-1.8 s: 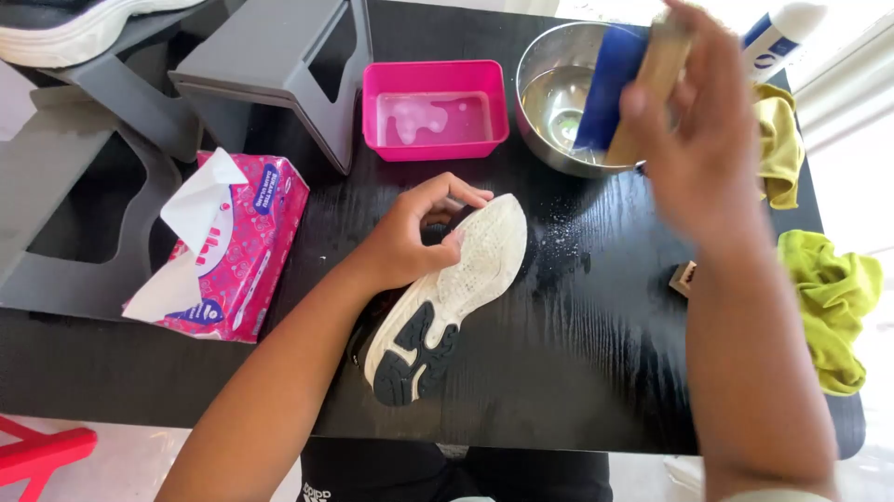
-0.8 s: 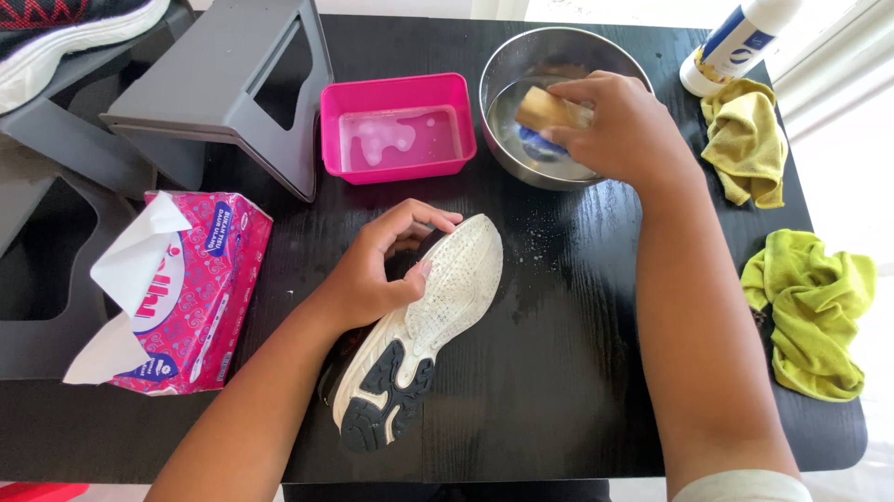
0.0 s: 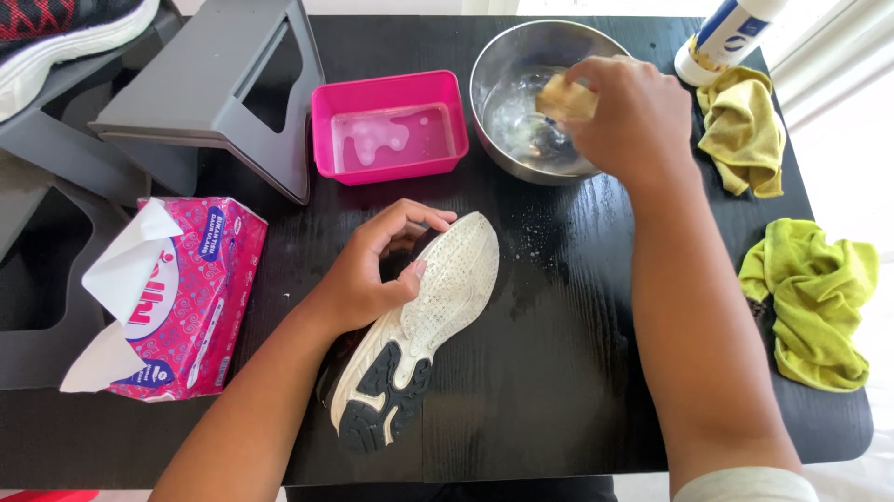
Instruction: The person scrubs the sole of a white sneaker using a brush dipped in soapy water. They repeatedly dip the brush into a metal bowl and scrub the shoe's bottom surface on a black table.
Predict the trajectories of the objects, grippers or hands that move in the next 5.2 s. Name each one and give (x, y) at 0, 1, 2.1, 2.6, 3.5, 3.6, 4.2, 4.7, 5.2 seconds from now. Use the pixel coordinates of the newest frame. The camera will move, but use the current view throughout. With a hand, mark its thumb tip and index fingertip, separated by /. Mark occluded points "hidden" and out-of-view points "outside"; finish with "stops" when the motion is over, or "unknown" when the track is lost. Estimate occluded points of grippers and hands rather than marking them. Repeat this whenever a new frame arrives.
wooden brush with blue bristles: (566, 102) (577, 60) (541, 119) (546, 91) (568, 69) (546, 107) (561, 81) (525, 116) (521, 111)
right hand: (562, 123)/(567, 84) (565, 73)/(591, 22) (532, 133)/(546, 102) (541, 101)/(550, 69) (550, 93)/(575, 43) (539, 114)/(555, 78) (549, 101)/(568, 48) (527, 143)/(542, 95) (517, 144)/(527, 100)

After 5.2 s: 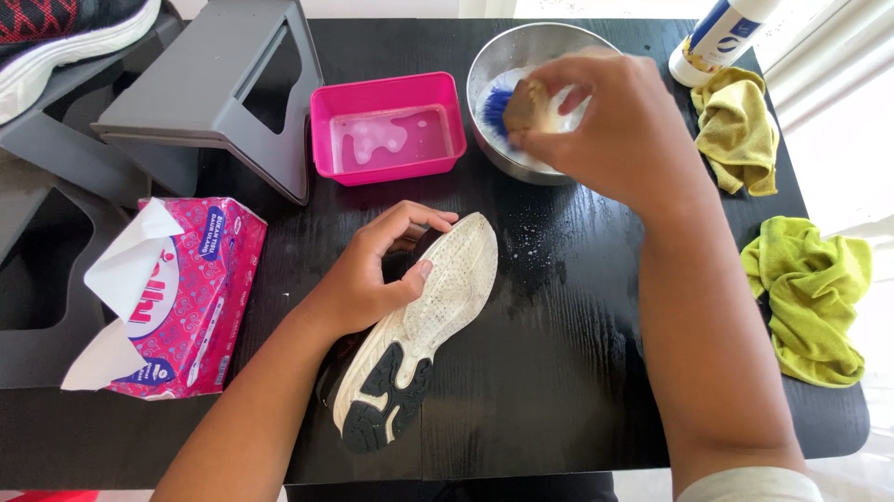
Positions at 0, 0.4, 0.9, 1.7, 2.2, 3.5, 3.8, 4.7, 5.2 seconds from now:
wooden brush with blue bristles: (518, 112) (536, 96) (520, 118) (519, 110) (536, 93) (519, 115) (531, 106) (521, 108) (525, 115)
right hand: (514, 144)/(524, 101) (531, 124)/(529, 99) (530, 134)/(526, 97) (513, 137)/(524, 94) (529, 121)/(546, 75) (516, 126)/(534, 95) (525, 123)/(542, 81) (518, 111)/(545, 47) (512, 118)/(541, 41)

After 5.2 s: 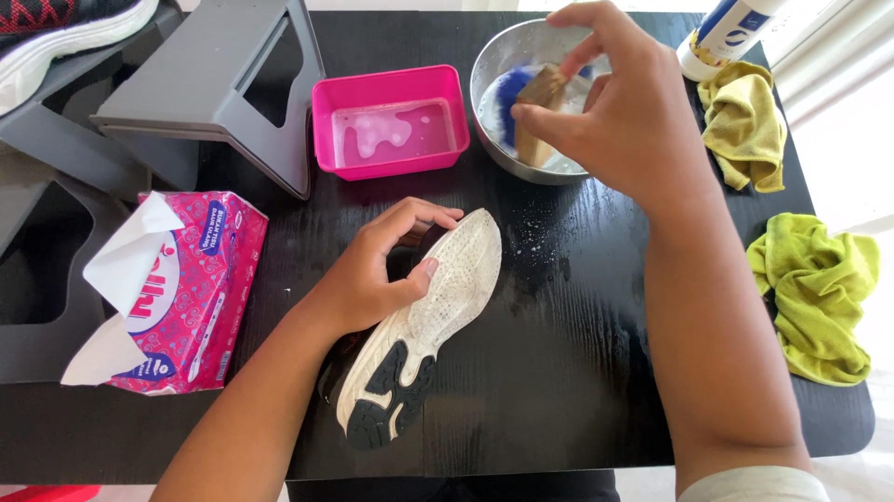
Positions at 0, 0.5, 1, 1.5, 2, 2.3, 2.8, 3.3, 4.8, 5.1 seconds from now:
wooden brush with blue bristles: (531, 109) (544, 89) (538, 81) (522, 110) (516, 115) (516, 116) (539, 75) (619, 62) (539, 107) (523, 95)
right hand: (518, 112)/(549, 34) (528, 115)/(562, 20) (524, 106)/(570, 23) (507, 118)/(560, 44) (505, 121)/(558, 45) (502, 120)/(560, 40) (569, 40)/(598, 19) (653, 20)/(647, 21) (520, 137)/(523, 79) (499, 124)/(496, 59)

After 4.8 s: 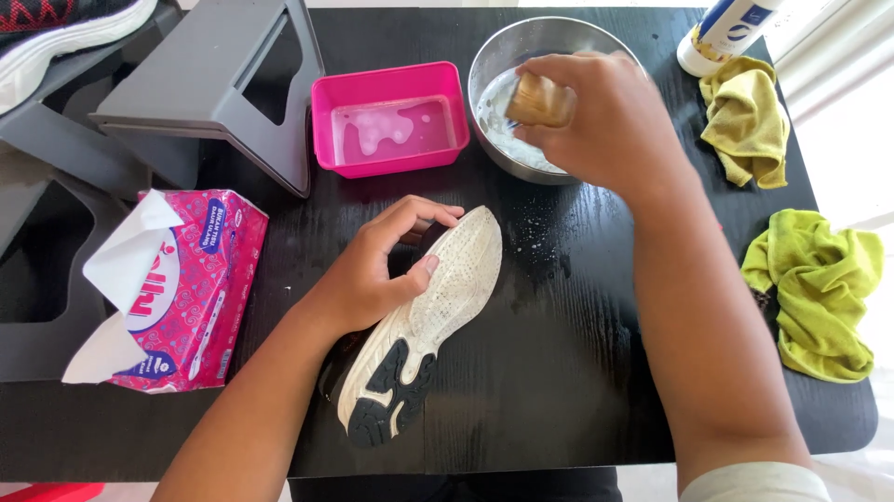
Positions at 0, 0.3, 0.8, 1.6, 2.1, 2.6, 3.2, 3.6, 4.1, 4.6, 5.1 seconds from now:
wooden brush with blue bristles: (539, 102) (523, 90) (365, 99) (372, 90) (375, 120) (374, 112) (389, 119) (380, 71) (386, 110) (418, 78) (550, 111)
right hand: (520, 132)/(523, 74) (498, 119)/(495, 53) (386, 119)/(329, 70) (378, 110)/(373, 70) (380, 139)/(378, 107) (382, 135)/(374, 98) (404, 140)/(399, 98) (390, 95)/(377, 43) (392, 141)/(403, 82) (425, 115)/(442, 65) (538, 138)/(578, 77)

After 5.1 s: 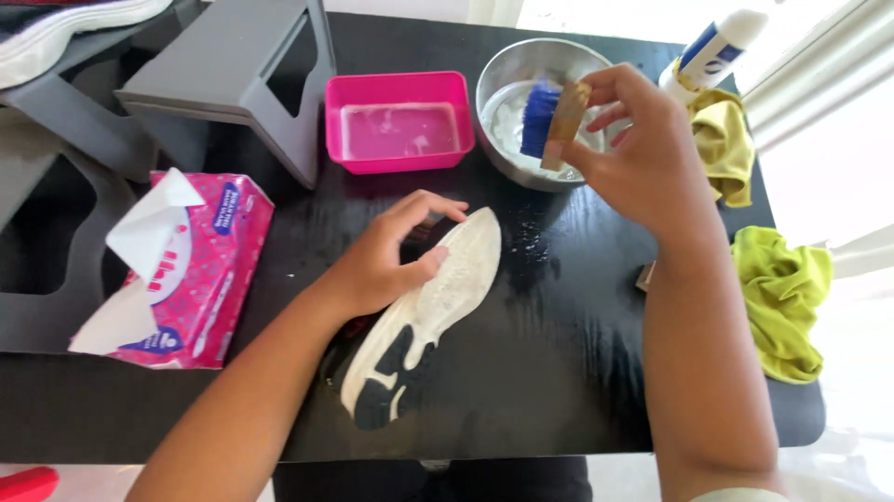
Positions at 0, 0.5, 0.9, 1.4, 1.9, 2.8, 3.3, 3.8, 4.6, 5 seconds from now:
wooden brush with blue bristles: (555, 123) (533, 135) (553, 109) (531, 205) (497, 250) (442, 308) (452, 302) (466, 279) (461, 295) (467, 286)
left hand: (444, 251)/(464, 222) (446, 252)/(462, 226) (438, 247)/(458, 219) (431, 236)/(453, 213) (427, 235)/(454, 208) (428, 236)/(456, 213) (429, 232)/(453, 206) (428, 231)/(451, 200) (434, 231)/(456, 192) (432, 231)/(456, 191)
right hand: (542, 147)/(580, 95) (535, 154)/(552, 115) (555, 135)/(572, 96) (529, 222)/(557, 167) (483, 259)/(485, 217) (435, 331)/(422, 298) (445, 325)/(440, 296) (457, 296)/(452, 253) (444, 322)/(449, 289) (457, 298)/(459, 252)

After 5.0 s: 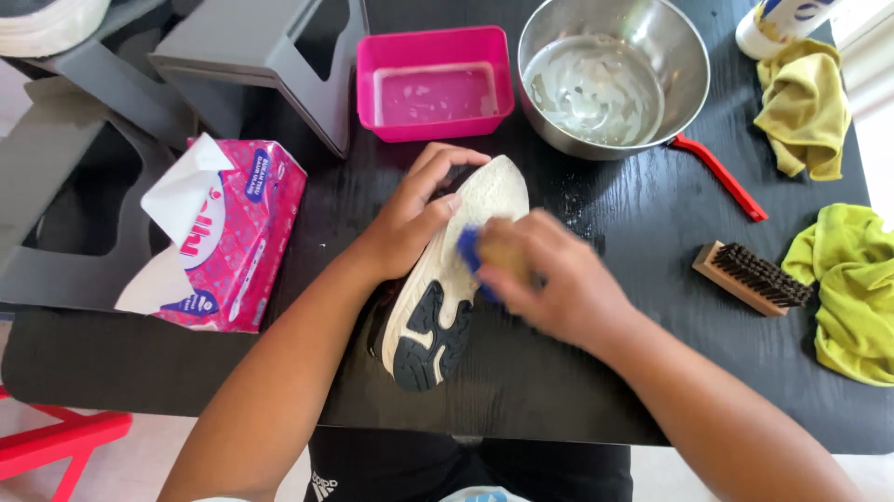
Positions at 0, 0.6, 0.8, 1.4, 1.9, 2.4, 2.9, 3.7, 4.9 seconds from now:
wooden brush with blue bristles: (496, 257) (510, 236) (510, 248) (512, 230) (493, 263) (490, 262) (516, 211) (521, 226) (538, 208)
left hand: (460, 197)/(489, 155) (462, 199)/(489, 160) (465, 200)/(492, 161) (464, 197)/(489, 161) (463, 201)/(493, 163) (463, 203)/(493, 167) (465, 200)/(492, 165) (458, 195)/(485, 159) (469, 210)/(498, 176)
right hand: (485, 270)/(488, 220) (499, 244)/(492, 208) (504, 261)/(494, 197) (507, 252)/(503, 189) (483, 289)/(485, 271) (477, 289)/(479, 278) (510, 231)/(507, 189) (509, 234)/(517, 177) (520, 216)/(529, 147)

